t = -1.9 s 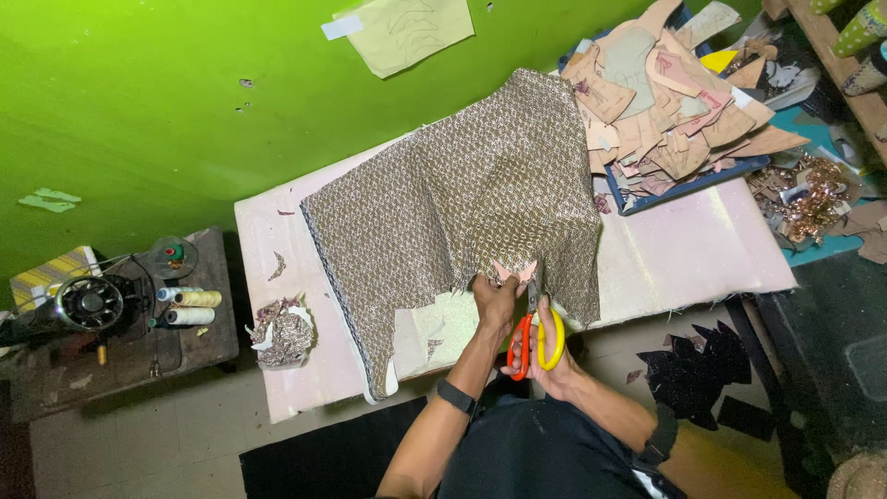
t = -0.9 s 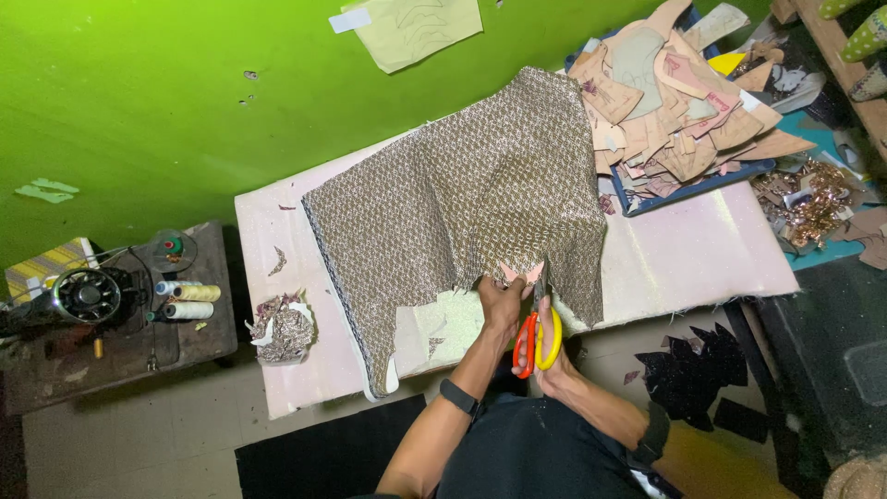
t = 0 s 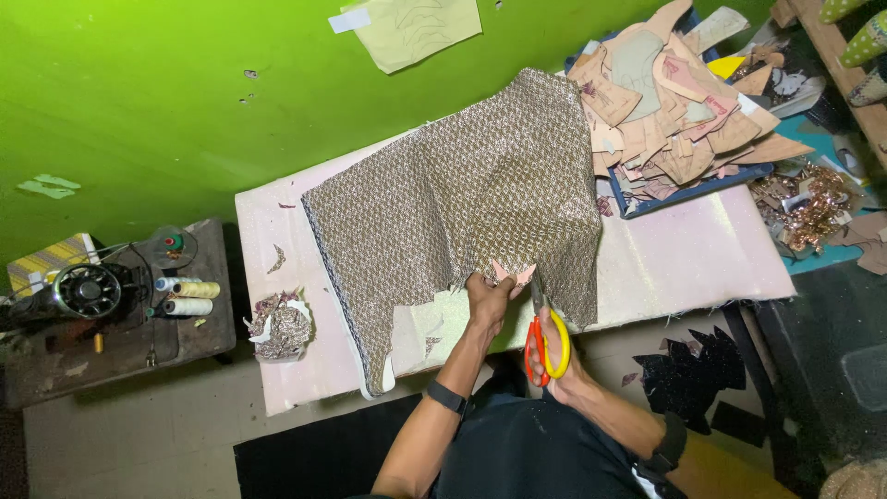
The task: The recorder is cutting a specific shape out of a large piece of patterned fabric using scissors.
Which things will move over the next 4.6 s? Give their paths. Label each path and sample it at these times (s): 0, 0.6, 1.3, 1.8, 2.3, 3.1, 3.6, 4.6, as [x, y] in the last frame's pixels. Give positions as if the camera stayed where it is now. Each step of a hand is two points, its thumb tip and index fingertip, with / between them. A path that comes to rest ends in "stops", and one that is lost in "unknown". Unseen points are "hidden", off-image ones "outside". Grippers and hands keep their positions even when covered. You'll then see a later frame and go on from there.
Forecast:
scissors with red and yellow handles: [543, 319] [547, 314] [549, 314] [568, 293] [576, 275] [566, 270] [559, 267] [563, 273]
large brown patterned fabric: [456, 209] [455, 205] [453, 209] [474, 202] [486, 193] stops
small pink pattern template: [516, 276] [508, 276] [482, 286] [487, 278] stops
left hand: [514, 279]/[506, 265] [506, 277]/[500, 269] [479, 284]/[465, 278] [488, 279]/[479, 270] [494, 277]/[489, 263] [491, 279]/[480, 266] stops
right hand: [549, 309]/[535, 341] [560, 307]/[545, 344] [564, 308]/[570, 339] [578, 290]/[593, 310] [590, 274]/[603, 290] [576, 274]/[584, 284] [571, 267]/[585, 278] [567, 281]/[583, 285]

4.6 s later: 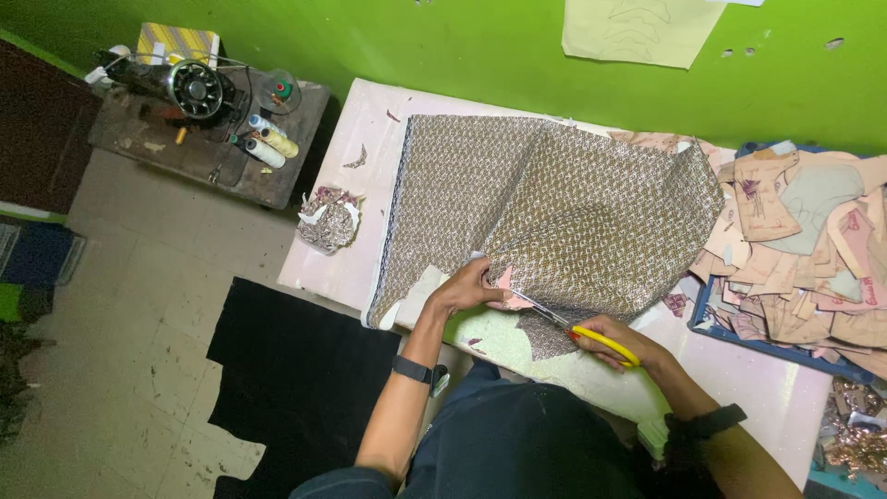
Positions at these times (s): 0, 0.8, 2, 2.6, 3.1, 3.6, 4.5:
small pink pattern template: [507, 291] [527, 284] [540, 290] [548, 292] stops
left hand: [510, 296]/[506, 277] [528, 291]/[527, 268] [539, 296]/[544, 266] [548, 296]/[548, 267] stops
right hand: [575, 339]/[588, 351] [572, 341]/[579, 354] [573, 342]/[578, 358] [571, 341]/[574, 359] [566, 337]/[567, 355] [562, 333]/[558, 352] [568, 328]/[558, 350]

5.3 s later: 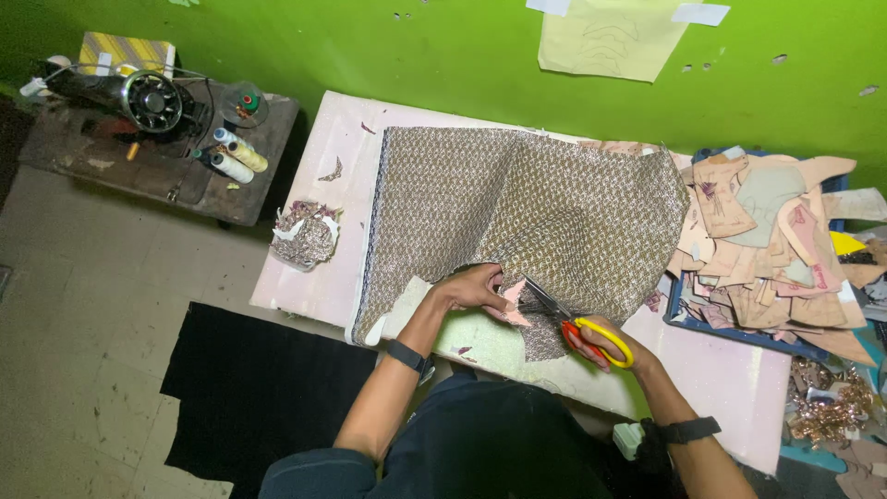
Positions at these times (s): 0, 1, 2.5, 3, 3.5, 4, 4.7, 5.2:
scissors with red and yellow handles: [571, 320] [591, 291] [584, 295] [601, 304] [605, 269] [638, 263] [659, 276] [662, 278]
large brown patterned fabric: [517, 226] [537, 230] [540, 227] [537, 234] stops
small pink pattern template: [511, 302] [515, 313] [508, 317] [441, 339] [523, 262] [557, 277] [571, 288] [574, 289]
left hand: [508, 309]/[513, 285] [516, 322]/[514, 298] [508, 327]/[509, 305] [437, 343]/[473, 303] [522, 270]/[493, 210] [554, 279]/[541, 242] [545, 276]/[551, 267] [549, 283]/[550, 268]
right hand: [584, 325]/[582, 348] [603, 312]/[605, 298] [592, 319]/[612, 301] [612, 334]/[629, 317] [578, 303]/[590, 298] [585, 283]/[606, 279] [601, 291]/[627, 286] [605, 292]/[630, 286]

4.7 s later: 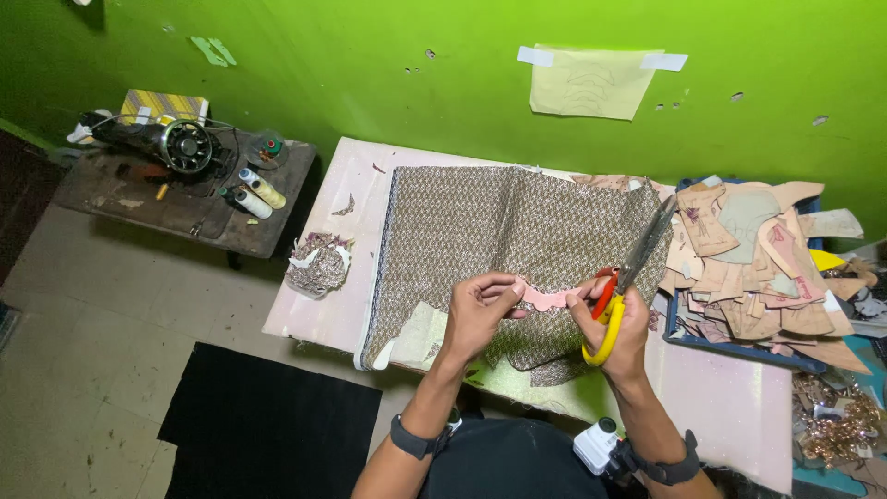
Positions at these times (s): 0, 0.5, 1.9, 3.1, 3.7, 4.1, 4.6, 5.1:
scissors with red and yellow handles: [619, 284] [621, 285] [622, 288] [617, 288] [594, 323] [576, 348] stops
small pink pattern template: [543, 298] [546, 298] [549, 291] [546, 275] [524, 262] stops
left hand: [519, 287]/[525, 280] [523, 293]/[524, 280] [544, 295]/[533, 271] [551, 294]/[544, 276] [529, 279]/[524, 256] stops
right hand: [571, 300]/[593, 294] [573, 300]/[594, 294] [573, 305]/[595, 299] [565, 304]/[587, 299] [576, 335]/[591, 343] [566, 358]/[577, 361] [561, 358]/[571, 365] [558, 359]/[564, 358]

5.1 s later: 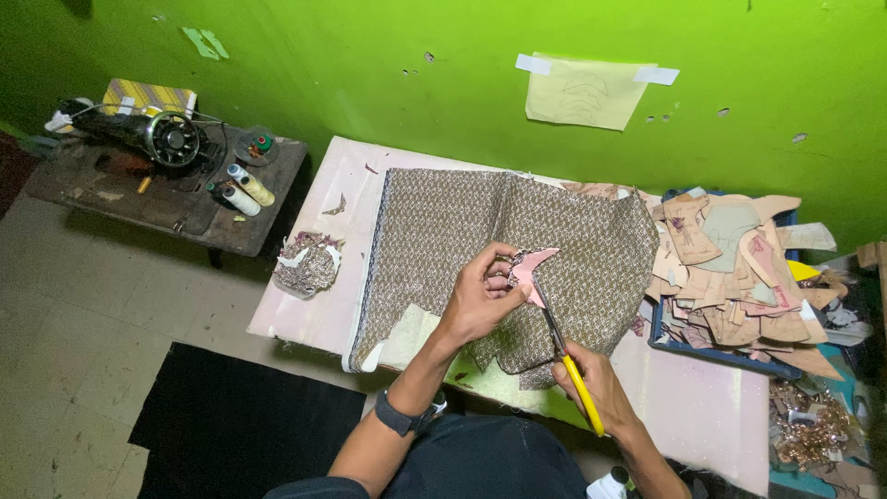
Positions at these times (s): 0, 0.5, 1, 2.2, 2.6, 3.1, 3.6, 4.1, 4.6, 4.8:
scissors with red and yellow handles: [563, 352] [564, 354] [563, 352] [563, 351] [562, 350] [601, 311] [611, 290] [597, 297] stops
small pink pattern template: [527, 273] [526, 274] [529, 276] [539, 281] [537, 280] [537, 306] [538, 312] [535, 317] stops
left hand: [528, 289]/[521, 260] [528, 291]/[520, 258] [530, 293]/[523, 257] [538, 298]/[529, 260] [536, 297]/[523, 256] [536, 322]/[527, 283] [537, 329]/[531, 291] [534, 330]/[532, 301] [533, 308]/[532, 298] [533, 309]/[530, 298]
right hand: [552, 364]/[557, 363] [549, 364]/[565, 374] [550, 365]/[562, 364] [545, 366]/[555, 361] [548, 366]/[558, 364] [566, 323]/[565, 320] [557, 305]/[573, 299] stops

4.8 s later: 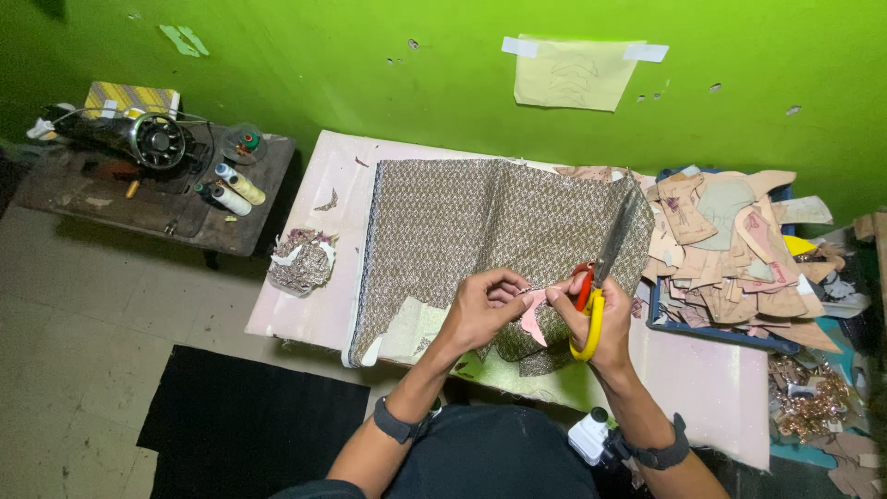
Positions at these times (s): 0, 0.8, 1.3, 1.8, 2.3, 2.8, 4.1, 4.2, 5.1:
scissors with red and yellow handles: [597, 283] [603, 291] [597, 293] [593, 296] [610, 321] [618, 370] [610, 387] [609, 386] [605, 381]
small pink pattern template: [532, 310] [527, 319] [527, 327] [527, 333] [503, 322] [491, 324] [501, 345] stops
left hand: [529, 299]/[526, 288] [527, 304]/[529, 296] [534, 308]/[536, 299] [535, 313]/[540, 305] [510, 301]/[524, 292] [508, 311]/[527, 309] [516, 344]/[536, 348] stops
right hand: [552, 294]/[571, 291] [560, 307]/[582, 304] [556, 307]/[576, 302] [555, 309]/[572, 304] [592, 340]/[604, 337] [611, 397]/[626, 362] [604, 416]/[626, 389] [604, 414]/[625, 389] [599, 407]/[631, 392]

